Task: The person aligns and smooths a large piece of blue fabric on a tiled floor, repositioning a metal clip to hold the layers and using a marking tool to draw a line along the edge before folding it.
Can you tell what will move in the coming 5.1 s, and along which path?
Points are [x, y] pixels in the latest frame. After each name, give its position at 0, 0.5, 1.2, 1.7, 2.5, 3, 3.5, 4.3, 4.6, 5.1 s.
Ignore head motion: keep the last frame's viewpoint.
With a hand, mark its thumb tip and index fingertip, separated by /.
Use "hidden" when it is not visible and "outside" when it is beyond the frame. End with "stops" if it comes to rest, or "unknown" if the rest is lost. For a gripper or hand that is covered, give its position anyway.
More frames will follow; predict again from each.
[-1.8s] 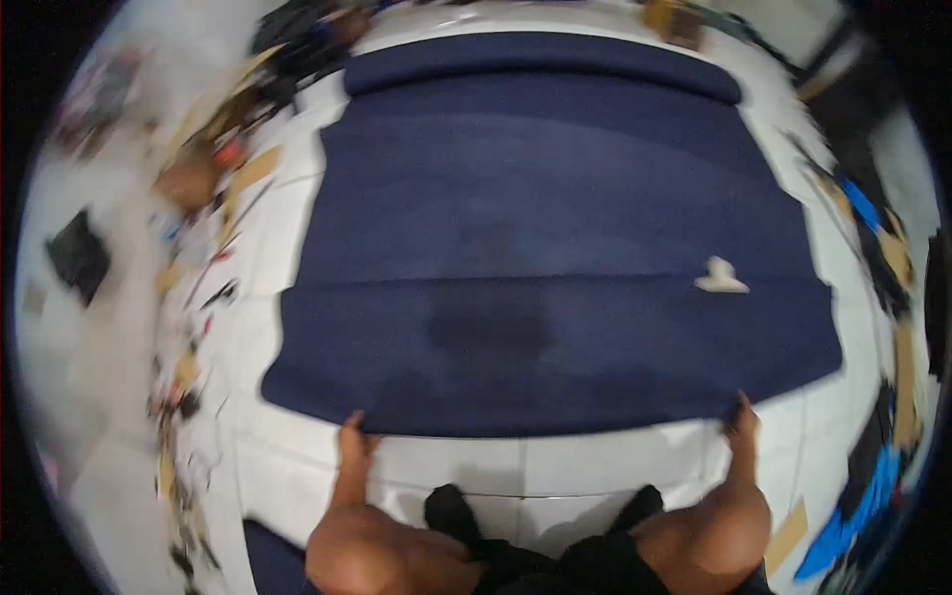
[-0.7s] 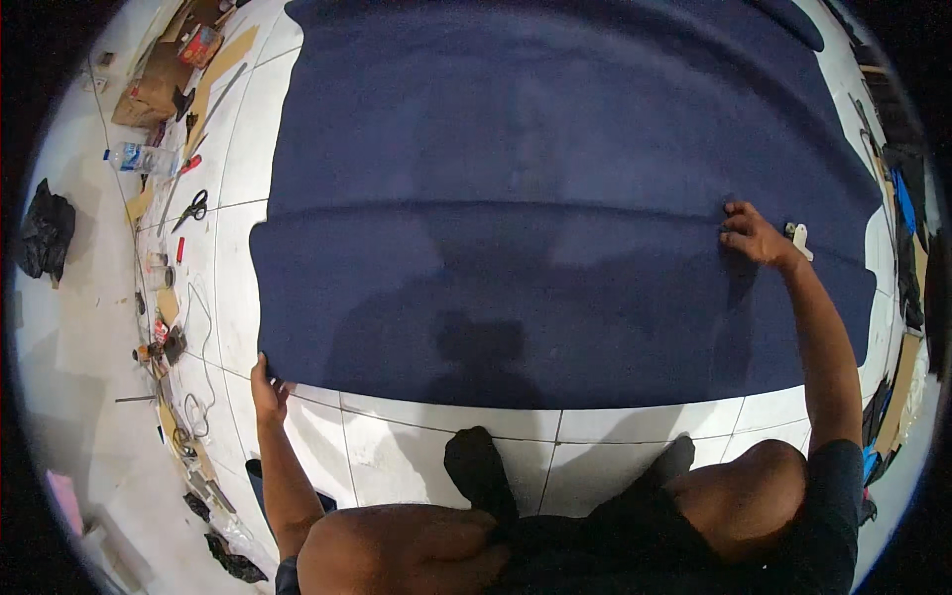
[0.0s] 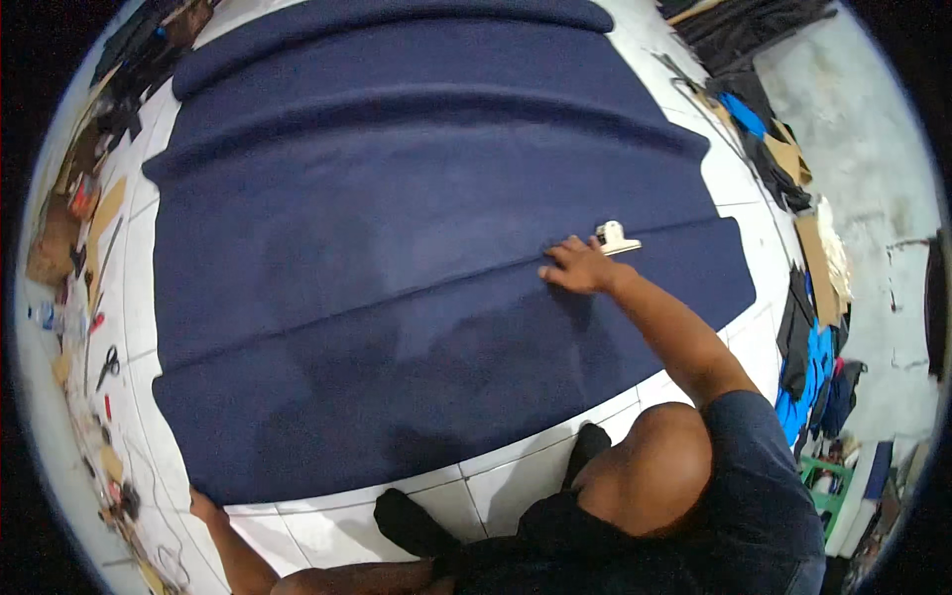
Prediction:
large navy blue fabric: [424, 238] [481, 210] [532, 194] [466, 198] [462, 251] [457, 238] [456, 243] [478, 185] [435, 150] [455, 147]
large metal bulldog clip: [616, 241] [616, 241] [616, 241] [607, 253] [670, 400] [656, 406] [646, 376] [687, 213] [615, 223] [615, 223]
left hand: [189, 477]/[199, 476] [256, 478]/[255, 477] [345, 432]/[308, 404] [345, 439]/[303, 410] [307, 436]/[281, 419] [259, 482]/[269, 486] [263, 477]/[269, 477] [125, 367]/[139, 368] [330, 360]/[290, 335] [211, 362]/[226, 362]
right hand: [546, 274]/[550, 257] [548, 391]/[557, 349] [667, 310]/[684, 296] [590, 230]/[595, 223] [678, 382]/[678, 391] [663, 417]/[651, 429] [660, 381]/[648, 390] [729, 200]/[712, 213] [575, 270]/[593, 245] [625, 249]/[619, 269]

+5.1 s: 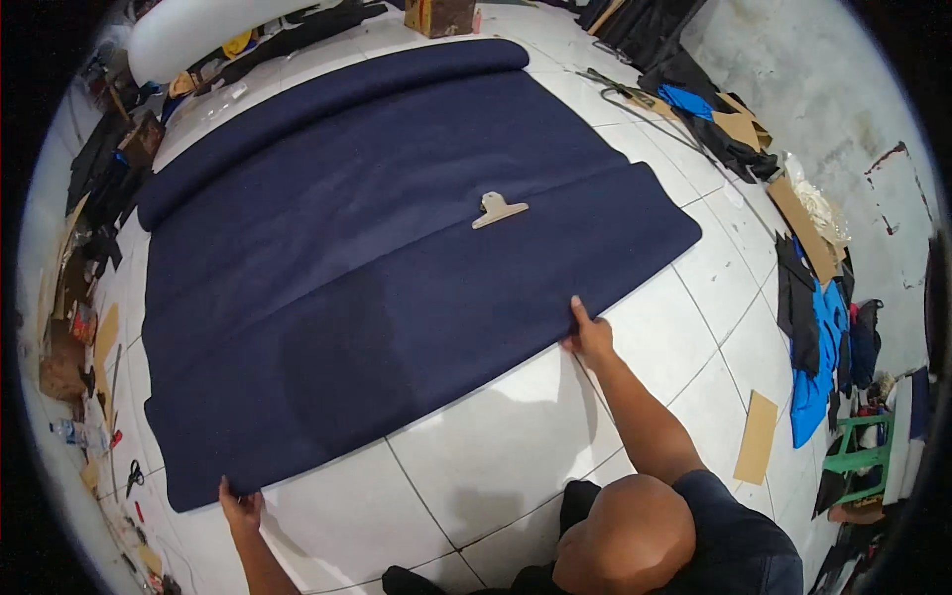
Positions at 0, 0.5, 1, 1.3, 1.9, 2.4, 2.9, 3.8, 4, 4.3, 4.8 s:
large navy blue fabric: [379, 245] [359, 299] [402, 312] [379, 317] [381, 328] [391, 317] [375, 321] [277, 389] [252, 390] [249, 377] [239, 365]
left hand: [220, 471]/[234, 469] [280, 535]/[282, 534] [214, 552]/[226, 543] [211, 557]/[221, 547] [230, 576]/[230, 573] [234, 568]/[239, 567] [264, 563]/[271, 559] [271, 537]/[243, 540] [277, 539]/[247, 541] [281, 542]/[253, 542] [283, 541]/[255, 541]
right hand: [574, 296]/[579, 315] [616, 343]/[619, 346] [578, 332]/[577, 288] [515, 299]/[516, 278] [528, 311]/[526, 298] [657, 355]/[676, 362] [656, 361]/[649, 360] [379, 440]/[331, 420] [278, 503]/[248, 478] unknown

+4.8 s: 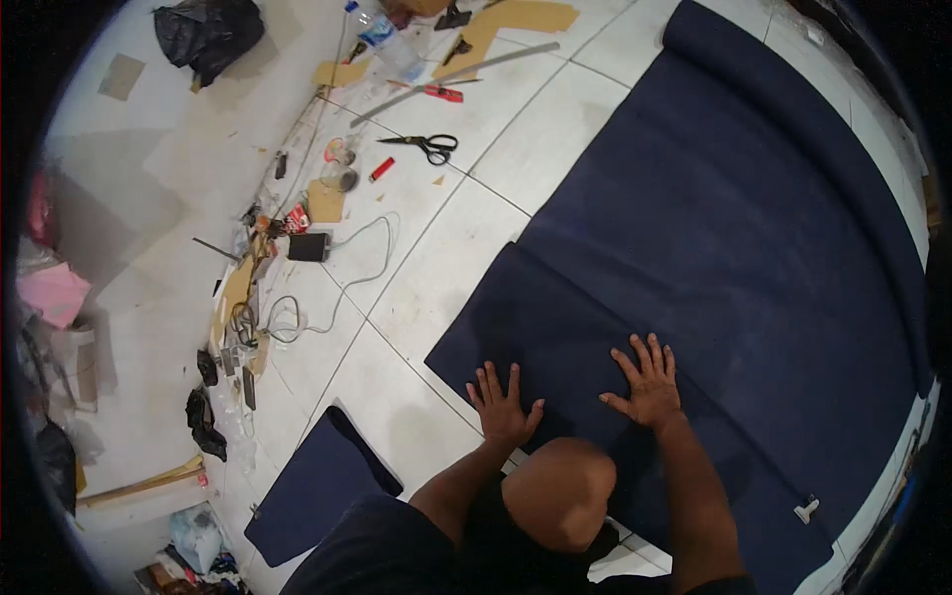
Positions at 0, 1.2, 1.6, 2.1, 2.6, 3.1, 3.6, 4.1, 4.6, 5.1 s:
large navy blue fabric: [721, 290] [698, 310] [680, 296] [676, 287] [636, 266] [611, 269] [605, 288] stops
left hand: [540, 396]/[510, 362] [338, 416]/[327, 399] [425, 388]/[415, 359] [441, 374]/[435, 361] [447, 382]/[436, 363] [460, 358]/[446, 356] [465, 351]/[460, 340] [464, 354]/[469, 338] [483, 325]/[486, 309] [478, 331]/[487, 313]
right hand: [601, 395]/[616, 346] [603, 391]/[619, 325] [606, 390]/[620, 326] [514, 314]/[535, 275] [520, 316]/[545, 282] [517, 312]/[539, 276] [484, 341]/[504, 323] [475, 319]/[498, 324] [488, 318]/[492, 339] [489, 316]/[495, 322]

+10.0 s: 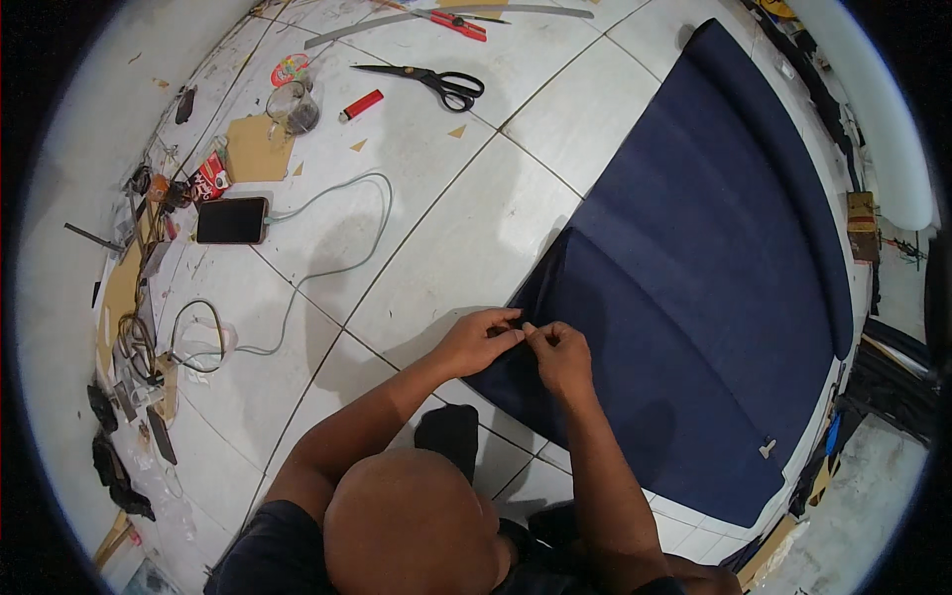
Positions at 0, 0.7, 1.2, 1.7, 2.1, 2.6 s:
left hand: [517, 333]/[517, 311] [511, 330]/[518, 312] [513, 325]/[515, 311] [514, 324]/[515, 313] [524, 312]/[514, 318] [527, 315]/[513, 319]

